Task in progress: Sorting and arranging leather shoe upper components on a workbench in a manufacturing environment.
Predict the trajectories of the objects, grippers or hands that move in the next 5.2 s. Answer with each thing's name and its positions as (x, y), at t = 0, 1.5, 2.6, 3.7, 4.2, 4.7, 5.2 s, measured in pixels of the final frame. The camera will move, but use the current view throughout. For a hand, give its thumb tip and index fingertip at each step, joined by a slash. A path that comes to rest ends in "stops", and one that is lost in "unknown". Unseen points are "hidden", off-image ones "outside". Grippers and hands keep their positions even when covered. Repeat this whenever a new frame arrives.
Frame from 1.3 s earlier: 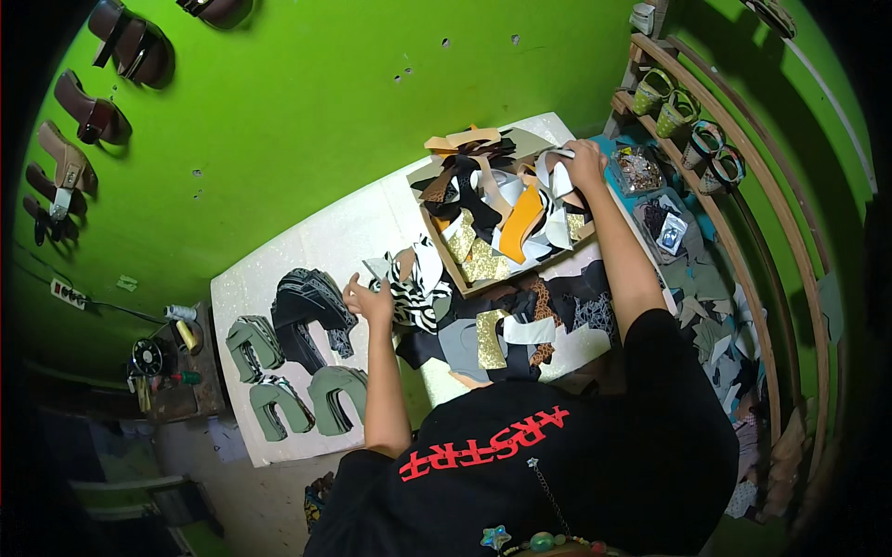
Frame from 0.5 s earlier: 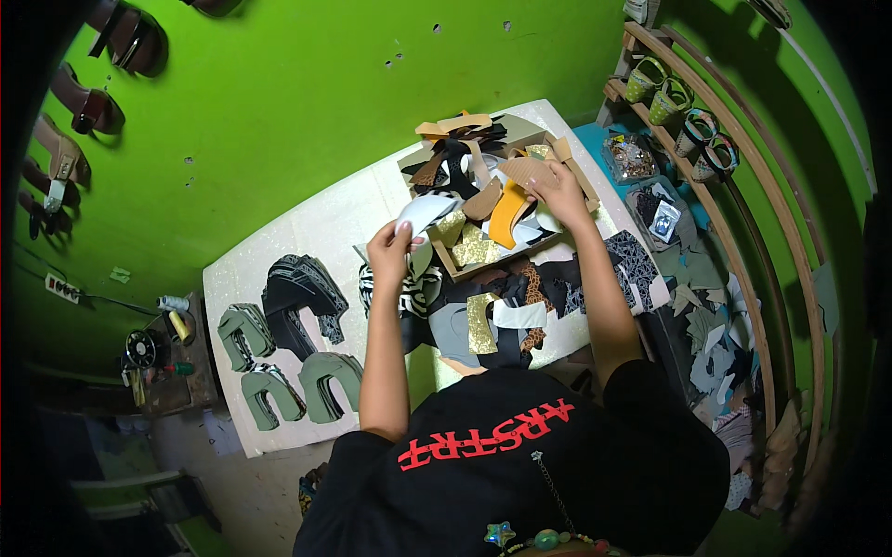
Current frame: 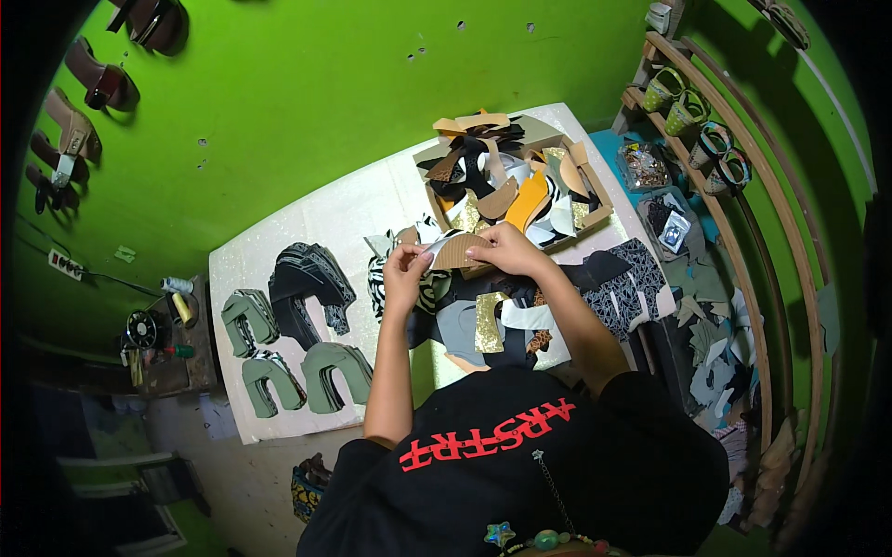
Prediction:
white curved leather piece: (435, 248) (407, 261) (423, 245) stops
brown curved leather piece: (459, 251) (497, 250) (497, 250) (497, 250) hidden hidden hidden
gold glitter strip with pale backing: hidden hidden (472, 205) (522, 312) stops
orange leather strip: (527, 201) (527, 201) (527, 201) (527, 201) (529, 201) (511, 239) hidden
left hand: (428, 253)/(424, 254) (407, 278)/(392, 262) (461, 234)/(454, 227) (494, 319)/(495, 304) (515, 236)/(516, 215) (496, 225)/(490, 207) (521, 209)/(515, 187)
right hand: (468, 256)/(472, 254) (458, 225)/(455, 215) (484, 207)/(489, 198) (506, 214)/(514, 190) (540, 204)/(544, 195) (554, 205)/(568, 192) (570, 174)/(587, 158)

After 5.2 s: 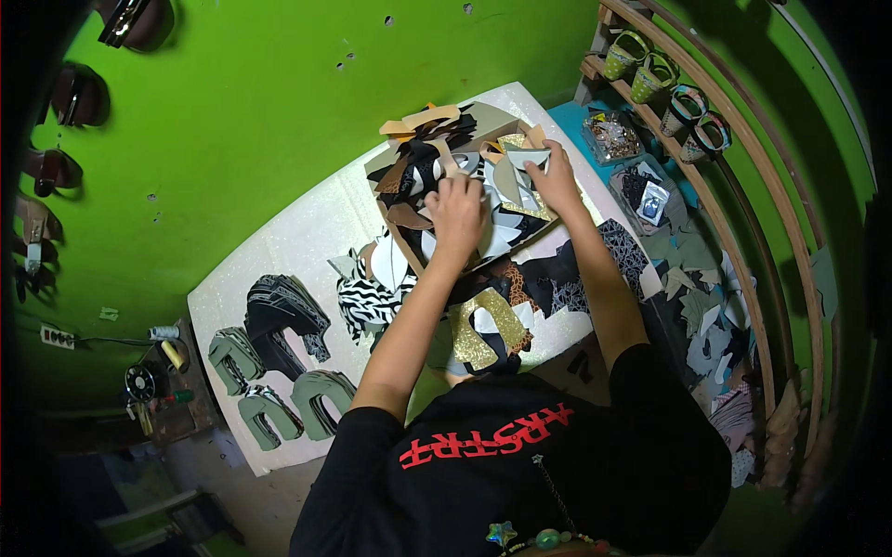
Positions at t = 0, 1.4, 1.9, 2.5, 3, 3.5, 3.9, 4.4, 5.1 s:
white U-shaped shoe upper: hidden (450, 208) (486, 313) stops
white leaf-shaped leather piece: hidden (509, 175) (513, 206) (462, 303) (413, 286) (395, 275) stops
olive green leaf-shaped piece: hidden hidden hidden (445, 353) (373, 294) (380, 292) (378, 298) (377, 306) (377, 306)
left hand: (483, 208)/(472, 187) (435, 213)/(432, 206) (481, 313)/(464, 290) (454, 309)/(455, 304) (364, 298)/(359, 292) (382, 298)/(358, 292) (401, 279)/(372, 268) (465, 233)/(455, 217) (494, 193)/(470, 176)
right hand: (532, 162)/(548, 143) (519, 170)/(519, 169) (520, 204)/(519, 201) (466, 306)/(462, 296) (419, 283)/(421, 275) (454, 253)/(463, 233) (559, 186)/(564, 165) (515, 204)/(508, 166) (512, 176)/(504, 170)

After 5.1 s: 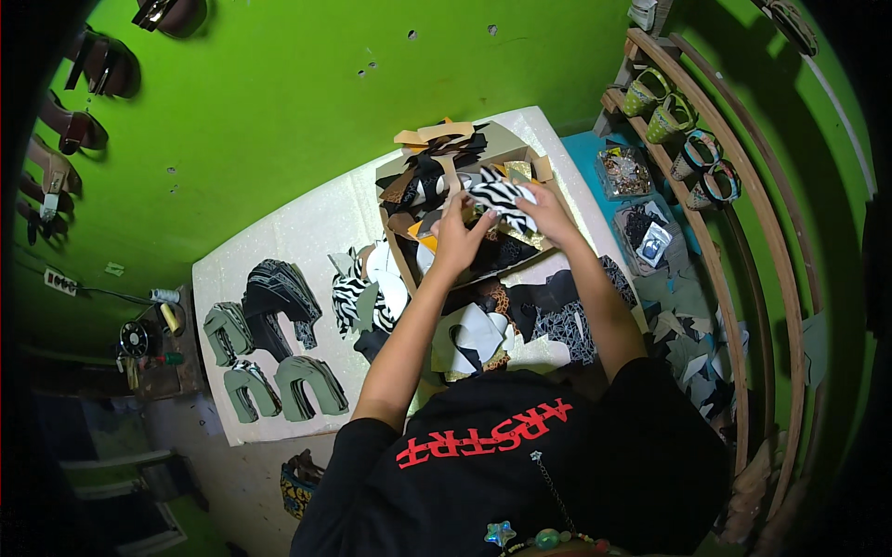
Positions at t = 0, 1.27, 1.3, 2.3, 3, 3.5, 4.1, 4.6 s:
grey U-shaped shoe upper: hidden hidden hidden (408, 256) (396, 319) (385, 354) (331, 374) (254, 385)
small white toe piece: hidden (520, 249) (519, 250) (502, 313) (461, 325) (419, 349) (362, 360) (275, 378)
zebra-print leather piece: (502, 199) (468, 252) stops
left hand: (491, 216)/(472, 196) (442, 263)/(425, 250) (445, 270)/(428, 258) (381, 277)/(380, 273) (371, 334)/(352, 327) (359, 387)/(350, 368) (313, 400)/(320, 393) (242, 400)/(243, 395)
right hand: (513, 201)/(507, 195) (519, 244)/(521, 227) (518, 248)/(520, 230) (480, 324)/(492, 309) (439, 335)/(446, 301) (400, 351)/(400, 345) (346, 366)/(351, 365) (268, 386)/(273, 382)

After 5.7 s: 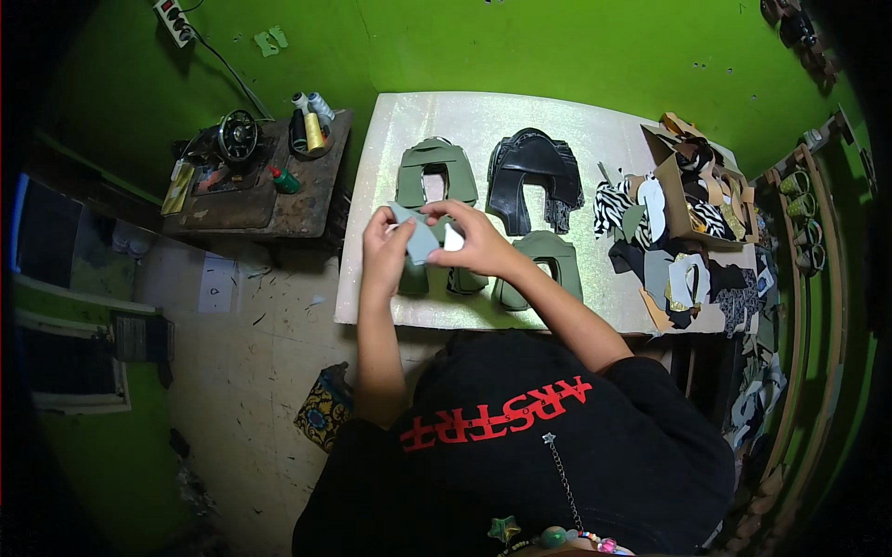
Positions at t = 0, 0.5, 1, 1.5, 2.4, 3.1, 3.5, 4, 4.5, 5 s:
grey U-shaped shoe upper: (417, 237) (440, 218) (438, 238) (445, 237) (433, 242) stops
small white toe piece: (453, 238) (463, 240) (479, 240) (482, 230) (433, 232) stops
left hand: (412, 220)/(408, 218) (425, 236)/(428, 221) (410, 252)/(410, 252) (399, 245)/(386, 239) (417, 243)/(410, 240) (412, 241)/(400, 241) (408, 254)/(394, 253) (410, 275)/(392, 270) (481, 242)/(475, 231) (605, 247)/(604, 238)
right hand: (434, 251)/(429, 218) (453, 218)/(444, 217) (469, 252)/(470, 251) (478, 218)/(477, 216) (452, 234)/(459, 232) (451, 237)/(464, 233) (454, 237)/(467, 233) (454, 236)/(465, 233) (527, 233)/(526, 229) (666, 251)/(668, 248)

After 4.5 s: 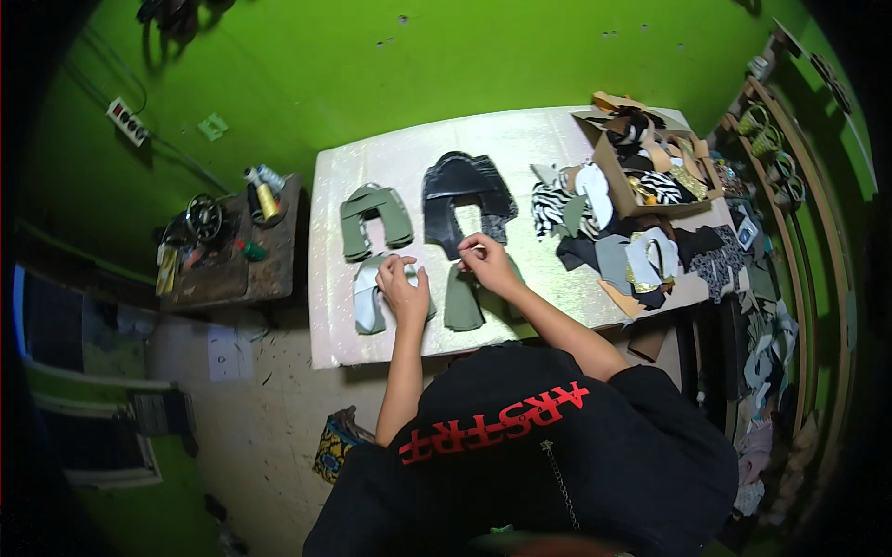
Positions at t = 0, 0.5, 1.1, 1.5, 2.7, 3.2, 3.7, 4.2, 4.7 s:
white U-shaped shoe upper: (651, 253) (651, 253) (652, 251) (642, 252) (575, 252) (438, 261) (389, 279) stops
left hand: (421, 273)/(412, 264) (547, 248)/(545, 239) (603, 266)/(602, 259) (615, 259)/(608, 253) (561, 239)/(557, 240) (411, 276)/(406, 267) (375, 302)/(371, 299) (377, 296)/(359, 286) (388, 291)/(364, 272)
right hand: (463, 254)/(461, 250) (619, 234)/(621, 230) (631, 262)/(642, 251) (629, 260)/(629, 259) (600, 236)/(576, 234) (459, 251)/(457, 250) (414, 281)/(423, 277) (417, 281)/(431, 265) (412, 293)/(426, 267)

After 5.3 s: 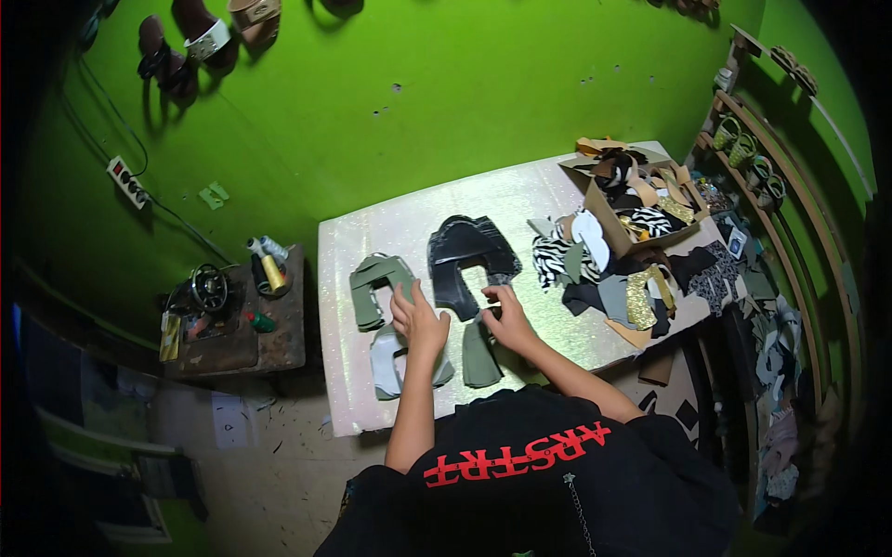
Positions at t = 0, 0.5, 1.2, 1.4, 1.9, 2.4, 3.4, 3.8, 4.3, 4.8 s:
white leaf-shaped leather piece: (591, 238) (591, 238) (588, 229) (591, 235) (535, 281) (424, 320) (398, 336) (417, 335) stops
left hand: (442, 316)/(415, 284) (547, 292)/(540, 262) (569, 305)/(568, 274) (576, 290)/(561, 259) (518, 277)/(513, 277) (408, 331)/(404, 329) (386, 347)/(380, 343) (403, 319)/(403, 313) (515, 301)/(522, 294) (546, 300)/(554, 292)
right hand: (484, 314)/(487, 295) (575, 270)/(578, 249) (592, 255)/(586, 243) (589, 250)/(584, 246) (533, 290)/(534, 275) (445, 316)/(448, 313) (421, 338)/(430, 333) (446, 330)/(449, 328) (591, 285)/(592, 283) (653, 292)/(655, 280)

